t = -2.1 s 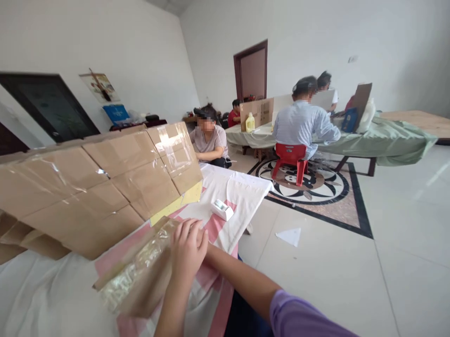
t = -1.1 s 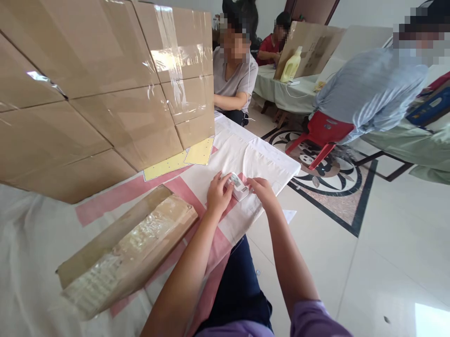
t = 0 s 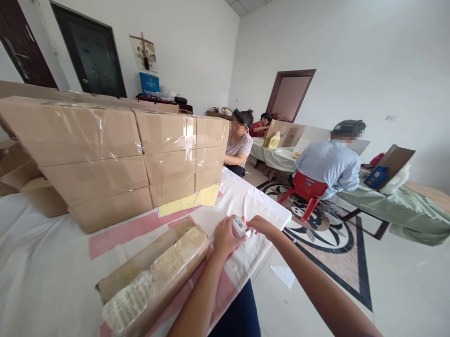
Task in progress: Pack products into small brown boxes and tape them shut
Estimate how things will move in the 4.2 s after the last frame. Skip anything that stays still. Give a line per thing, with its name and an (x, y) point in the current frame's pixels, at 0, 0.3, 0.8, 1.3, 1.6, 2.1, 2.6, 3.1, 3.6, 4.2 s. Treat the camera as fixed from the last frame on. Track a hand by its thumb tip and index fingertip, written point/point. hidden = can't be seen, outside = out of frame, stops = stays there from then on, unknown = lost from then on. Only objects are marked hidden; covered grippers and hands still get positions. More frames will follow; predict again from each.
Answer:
long brown box covered in tape: (155, 273) (155, 273) (155, 273) (155, 273) (155, 273) (155, 273) (155, 273) (155, 273) (170, 256) (174, 259)
left hand: (244, 236)/(235, 216) (244, 236)/(236, 217) (244, 236)/(235, 216) (244, 236)/(234, 216) (244, 236)/(234, 216) (243, 234)/(233, 215) (239, 273)/(238, 272) (187, 311)/(187, 320) (150, 265)/(143, 277) (194, 225)/(192, 232)
right hand: (246, 227)/(249, 229) (248, 229)/(250, 230) (244, 232)/(247, 237) (245, 233)/(247, 237) (246, 232)/(249, 238) (248, 243)/(256, 246) (241, 284)/(235, 280) (221, 238)/(218, 236) (191, 229)/(178, 217) (194, 217)/(183, 213)

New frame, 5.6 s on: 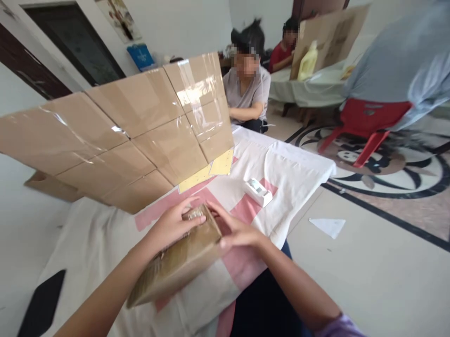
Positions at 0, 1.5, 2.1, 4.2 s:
long brown box covered in tape: (176, 255) (251, 136) (256, 134) (256, 134)
small brown box with notched flaps: (62, 188) (62, 188) (62, 188) (37, 198)
left hand: (206, 215)/(202, 197) (79, 288)/(97, 276) (111, 188)/(79, 199) (99, 194)/(70, 202)
right hand: (215, 248)/(204, 203) (224, 162)/(232, 144) (99, 217)/(101, 207) (113, 192)/(123, 179)

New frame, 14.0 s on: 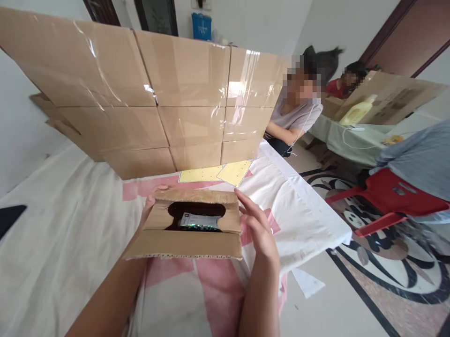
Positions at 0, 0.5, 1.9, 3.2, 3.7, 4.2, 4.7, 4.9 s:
small brown box with notched flaps: (191, 225) (194, 219) (201, 224) (179, 218) stops
right hand: (245, 216)/(236, 192) (226, 221)/(235, 189) (234, 216)/(235, 189) (279, 218)/(274, 211) (267, 223)/(268, 212) (265, 215)/(271, 216) (269, 211)/(272, 219) (271, 210)/(274, 219)

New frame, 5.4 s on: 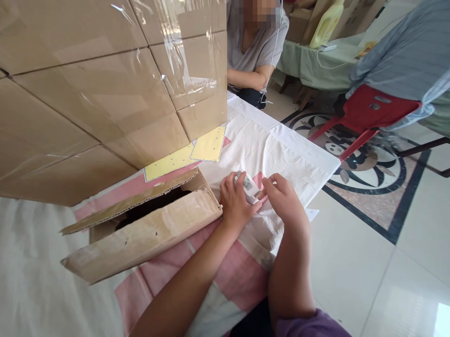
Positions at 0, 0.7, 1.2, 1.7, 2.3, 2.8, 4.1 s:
right hand: (264, 180)/(267, 189) (261, 183)/(269, 193) (258, 195)/(267, 194) (256, 196)/(265, 195) (256, 199)/(267, 197) (257, 199)/(267, 196) (262, 206)/(269, 201)

